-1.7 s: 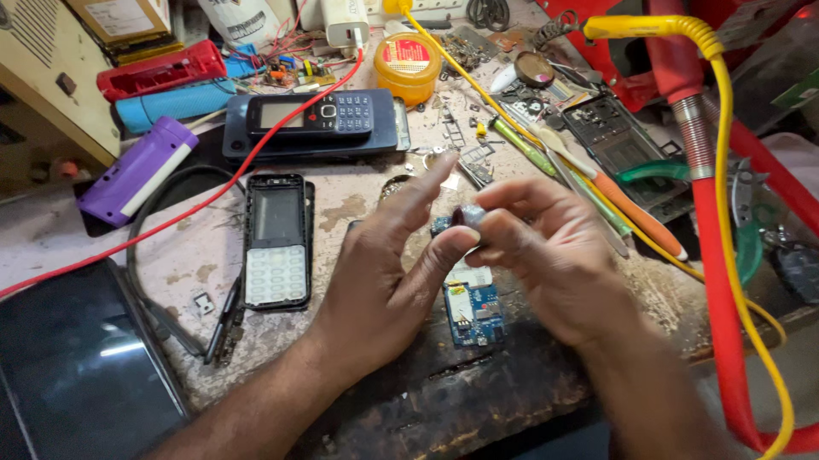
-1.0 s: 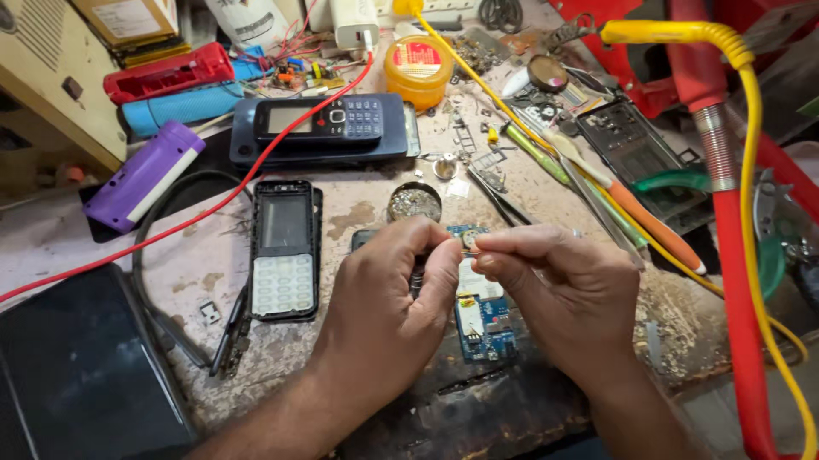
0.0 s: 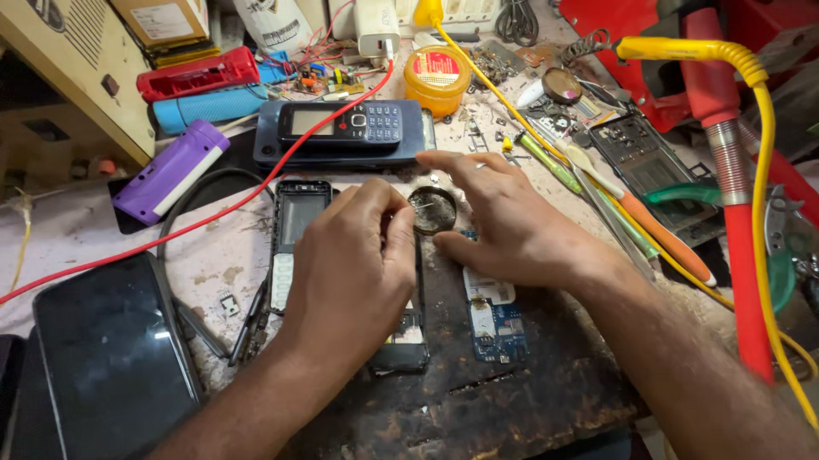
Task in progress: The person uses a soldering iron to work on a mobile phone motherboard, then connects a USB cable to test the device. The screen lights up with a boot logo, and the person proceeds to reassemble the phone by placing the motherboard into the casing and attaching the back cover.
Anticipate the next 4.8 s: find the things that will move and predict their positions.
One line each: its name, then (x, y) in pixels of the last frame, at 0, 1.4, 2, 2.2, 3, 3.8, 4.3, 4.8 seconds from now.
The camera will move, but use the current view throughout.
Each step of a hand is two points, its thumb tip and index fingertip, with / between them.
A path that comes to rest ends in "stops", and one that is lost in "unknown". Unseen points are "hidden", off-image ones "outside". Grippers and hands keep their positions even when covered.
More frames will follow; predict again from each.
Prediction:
yellow soldering iron: (642, 49) (642, 49) (642, 49) (642, 49) (637, 51) (591, 288) (568, 278) (582, 282)
round metal flux tin: (431, 211) (445, 233) (448, 228) (447, 211) (438, 203) stops
blue phone motherboard: (490, 295) (490, 295) (490, 295) (490, 295) (490, 295) (490, 295) (485, 280) (477, 280)
left hand: (408, 207)/(399, 212) (420, 229)/(406, 229) (421, 221)/(412, 220) (418, 212)/(405, 212) (457, 329)/(443, 328) (478, 310)/(466, 309) (463, 308)/(448, 306) (459, 348)/(446, 338)
right hand: (445, 243)/(425, 160) (425, 272)/(473, 169) (431, 271)/(475, 163) (436, 240)/(469, 158) (623, 56)/(648, 32) (522, 373)/(571, 314) (494, 356)/(547, 301) (538, 339)/(570, 290)

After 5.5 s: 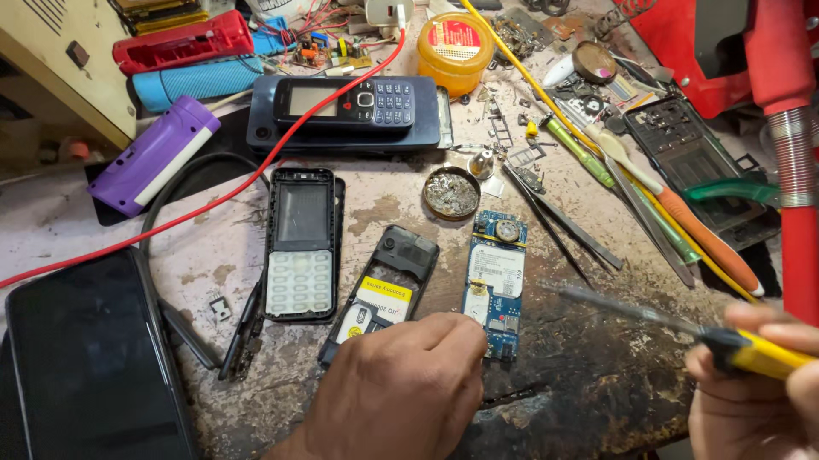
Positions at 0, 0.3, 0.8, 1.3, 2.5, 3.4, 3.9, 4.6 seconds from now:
yellow soldering iron: (752, 353) (736, 343) (681, 340) (677, 343) stops
right hand: (804, 379)/(767, 365) (770, 368)/(748, 341) (717, 336)/(701, 341) (708, 337)/(687, 335) (705, 334)/(689, 342) (706, 339)/(692, 342) (706, 332)/(694, 342) (701, 338)/(691, 343)

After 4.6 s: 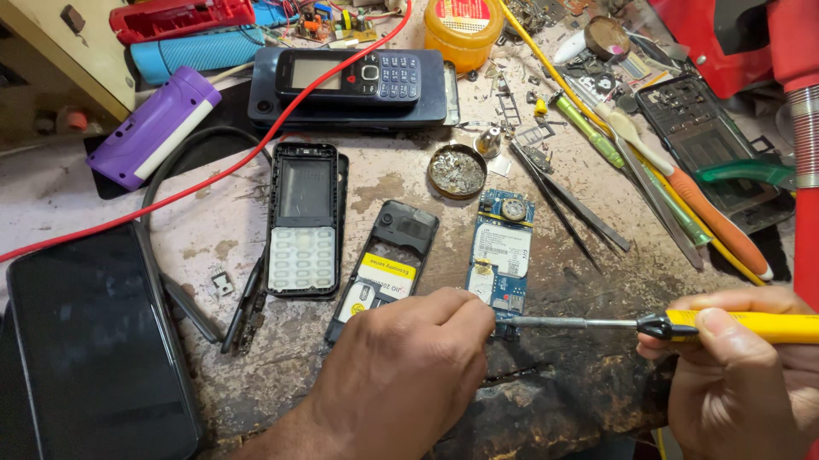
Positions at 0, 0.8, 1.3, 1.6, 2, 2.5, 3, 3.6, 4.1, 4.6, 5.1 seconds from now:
yellow soldering iron: (691, 325) (694, 325) (698, 325) (719, 322) (729, 320) (618, 432) (604, 433) (686, 407) (710, 248) (631, 256) (615, 269)
small solder wire spool: hidden hidden hidden hidden (418, 177) (422, 160) (419, 163) stops
small yellow connector: (541, 107) (541, 107) (541, 107) (541, 107) (541, 107) (541, 107) (541, 107) (552, 172) (566, 252) (508, 332) (500, 314)
left hand: (475, 344)/(467, 342) (476, 342)/(466, 340) (477, 339)/(469, 336) (471, 288)/(457, 282) (445, 189)/(417, 111) (445, 176)/(431, 95) (451, 141)/(428, 76) (545, 93)/(535, 90) (581, 277)/(554, 280) (525, 348)/(511, 340) (502, 324)/(508, 325)
right hand: (718, 321)/(707, 325) (723, 328)/(716, 326) (731, 326)/(720, 325) (760, 320)/(746, 316) (761, 328)/(737, 331) (706, 411)/(704, 400) (642, 413)/(646, 399) (694, 403)/(704, 385) (652, 297)/(695, 252) (569, 315)/(629, 261) (557, 319)/(607, 279)

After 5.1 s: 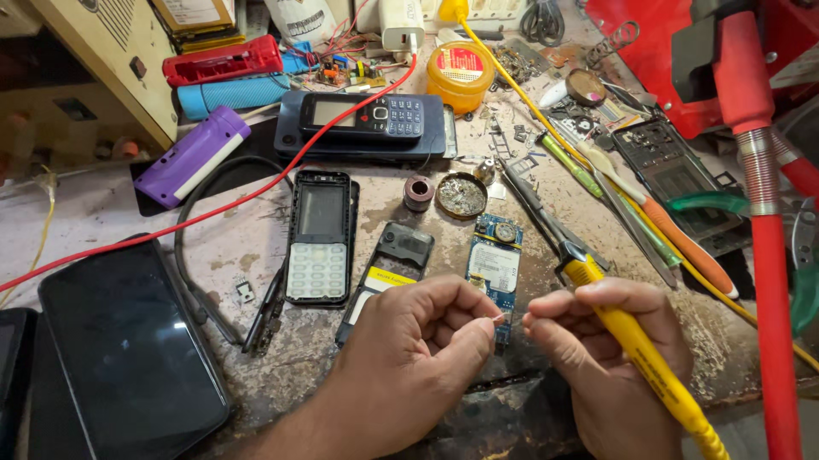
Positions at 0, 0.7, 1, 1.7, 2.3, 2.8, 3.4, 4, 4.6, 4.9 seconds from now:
yellow soldering iron: (594, 284) (584, 289) (582, 294) (576, 297) (677, 259) (566, 228) (711, 314) (633, 363) (611, 356) (608, 358)
small yellow connector: (493, 321) (469, 328) (468, 332) (469, 338) (418, 307) hidden hidden hidden hidden hidden
left hand: (494, 329)/(500, 330) (485, 337)/(484, 334) (486, 342)/(484, 336) (491, 349)/(479, 345) (445, 318)/(447, 318) (451, 338)/(442, 335) (411, 363)/(422, 361) (417, 369)/(408, 376) stops
right hand: (544, 330)/(587, 293) (544, 342)/(577, 305) (548, 351)/(584, 310) (542, 350)/(582, 313) (677, 276)/(686, 252) (560, 230)/(568, 206) (744, 304)/(708, 303) (670, 350)/(652, 336) (645, 331)/(640, 338) (639, 329)/(635, 331)

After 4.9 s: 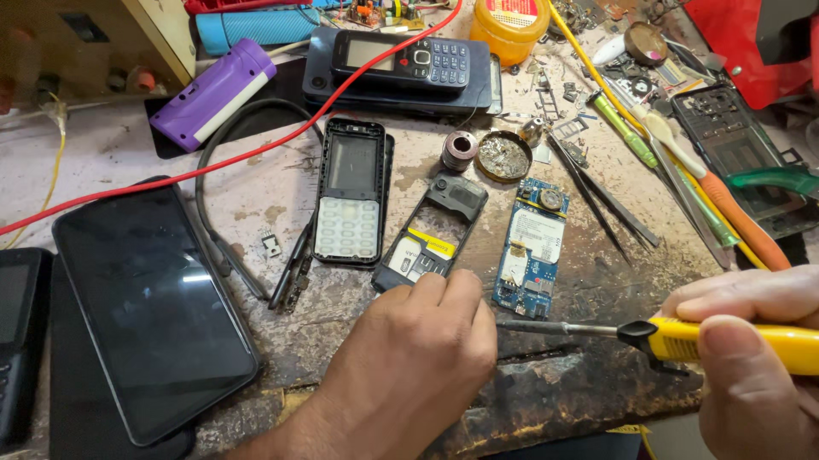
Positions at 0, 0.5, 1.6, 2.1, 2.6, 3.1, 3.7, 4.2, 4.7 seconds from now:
yellow soldering iron: (677, 341) (671, 338) (639, 340) (636, 346) (641, 346) (680, 349) (661, 353) stops
left hand: (458, 339)/(449, 345) (457, 342)/(448, 345) (448, 330)/(456, 329) (441, 327)/(452, 329) (447, 321)/(452, 326) (448, 330)/(455, 331) (450, 335)/(455, 334) (448, 334)/(457, 335) (448, 327)/(456, 332)
right hand: (725, 314)/(710, 315) (716, 312)/(706, 323) (657, 324)/(655, 314) (657, 330)/(652, 320) (664, 334)/(657, 320) (714, 339)/(706, 316) (692, 344)/(685, 324) (678, 343)/(672, 323) (685, 346)/(676, 326)

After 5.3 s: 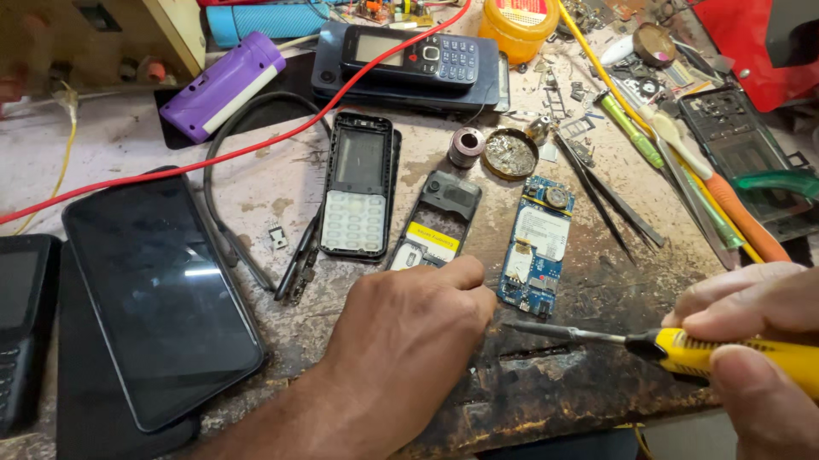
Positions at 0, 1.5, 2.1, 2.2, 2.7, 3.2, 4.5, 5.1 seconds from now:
yellow soldering iron: (686, 353) (711, 356) (637, 302) (614, 307) (643, 294) (676, 249) (575, 183) (650, 243)
blue phone motherboard: (536, 247) (536, 247) (536, 247) (536, 247) (536, 247) (536, 247) (554, 256) (575, 297)
small yellow connector: hidden hidden (474, 311) (474, 315) (479, 316) (501, 302) hidden (495, 314)
left hand: (458, 322)/(462, 327) (463, 320)/(465, 325) (511, 325)/(498, 325) (509, 329)/(495, 329) (520, 330)/(503, 326) (527, 319)/(511, 315) (516, 294)/(502, 293) (511, 303)/(499, 304)
right hand: (722, 344)/(714, 328) (764, 341)/(734, 321) (556, 352)/(610, 321) (546, 353)/(588, 324) (541, 361)/(622, 317) (592, 289)/(635, 260) (581, 285)/(562, 206) (564, 338)/(613, 270)

